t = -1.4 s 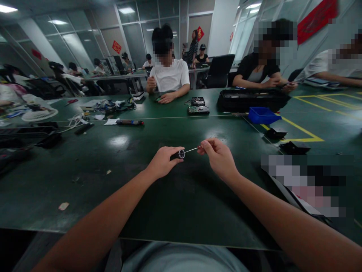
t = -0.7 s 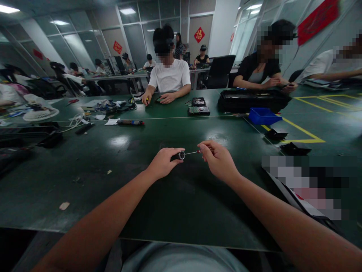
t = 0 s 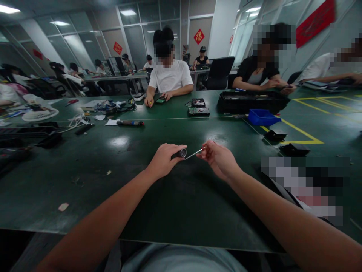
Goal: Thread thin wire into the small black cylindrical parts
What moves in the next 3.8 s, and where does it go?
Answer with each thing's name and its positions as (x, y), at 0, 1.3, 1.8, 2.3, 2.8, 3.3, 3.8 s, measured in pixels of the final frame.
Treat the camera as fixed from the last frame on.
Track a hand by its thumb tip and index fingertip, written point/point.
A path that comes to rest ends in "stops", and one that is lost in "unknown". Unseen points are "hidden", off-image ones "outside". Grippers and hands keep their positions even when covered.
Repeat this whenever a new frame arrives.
small black cylindrical part: (180, 153) (178, 155) (178, 156) (177, 157) (178, 154) (172, 149) hidden
left hand: (182, 157)/(187, 147) (182, 160)/(185, 150) (182, 160)/(184, 150) (182, 160)/(184, 151) (182, 159)/(184, 148) (180, 150)/(179, 148) (192, 169)/(192, 163)
right hand: (207, 139)/(203, 146) (202, 144)/(199, 147) (205, 143)/(202, 146) stops

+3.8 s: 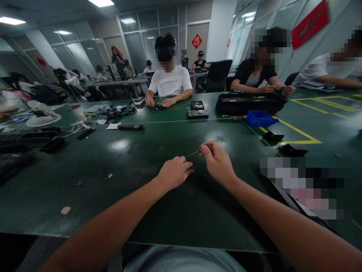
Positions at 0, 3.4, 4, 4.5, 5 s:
small black cylindrical part: hidden hidden (139, 139) (177, 152) (180, 158)

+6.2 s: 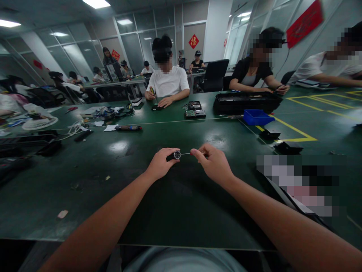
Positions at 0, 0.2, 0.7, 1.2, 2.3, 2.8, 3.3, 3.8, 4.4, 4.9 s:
small black cylindrical part: (174, 156) (175, 156) (175, 157) (175, 156) (177, 157) (176, 157) (169, 150) hidden hidden (155, 151)
left hand: (178, 160)/(180, 150) (178, 160)/(181, 150) (179, 161)/(181, 151) (179, 160)/(181, 150) (181, 161)/(184, 149) (180, 161)/(182, 150) (174, 151)/(173, 144) (182, 162)/(185, 158) (185, 164)/(184, 164) (158, 144)/(163, 144)
right hand: (192, 150)/(198, 157) (195, 150)/(193, 153) (197, 150)/(192, 146) (197, 147)/(196, 148) (199, 147)/(197, 148) stops

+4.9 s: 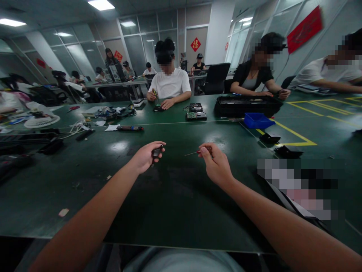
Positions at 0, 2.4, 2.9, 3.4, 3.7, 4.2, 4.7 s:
small black cylindrical part: hidden hidden hidden (82, 152) (121, 141) (173, 156) (175, 157)
right hand: (202, 148)/(199, 150) (199, 148)/(197, 151) (198, 149)/(196, 152) (198, 150)/(196, 152) (199, 150)/(197, 152) (198, 151)/(196, 153) (196, 152)/(194, 156)

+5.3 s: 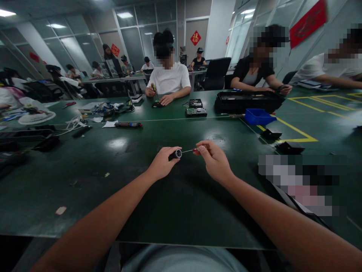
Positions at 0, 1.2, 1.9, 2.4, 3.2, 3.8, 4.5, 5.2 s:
right hand: (199, 146)/(196, 146) (198, 147)/(195, 153) (205, 139)/(200, 147) (205, 141)/(201, 144) (195, 149)/(202, 158) (198, 149)/(194, 153) (199, 146)/(197, 147) (204, 141)/(201, 145)

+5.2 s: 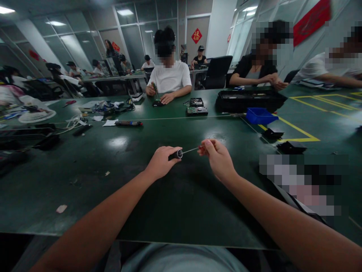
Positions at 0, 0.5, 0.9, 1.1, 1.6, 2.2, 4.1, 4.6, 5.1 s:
small black cylindrical part: (176, 155) (177, 156) (174, 152) (171, 147) (170, 148) (177, 153) hidden hidden hidden
left hand: (179, 159)/(183, 149) (181, 160)/(183, 147) (179, 156)/(180, 146) (177, 151)/(176, 141) (177, 150)/(176, 148) (182, 156)/(180, 154) unknown
right hand: (205, 140)/(201, 144) (202, 145)/(200, 146) (203, 144)/(201, 146) (203, 144)/(200, 146) (203, 144)/(200, 146) (203, 144)/(200, 146) (200, 145)/(197, 149) stops

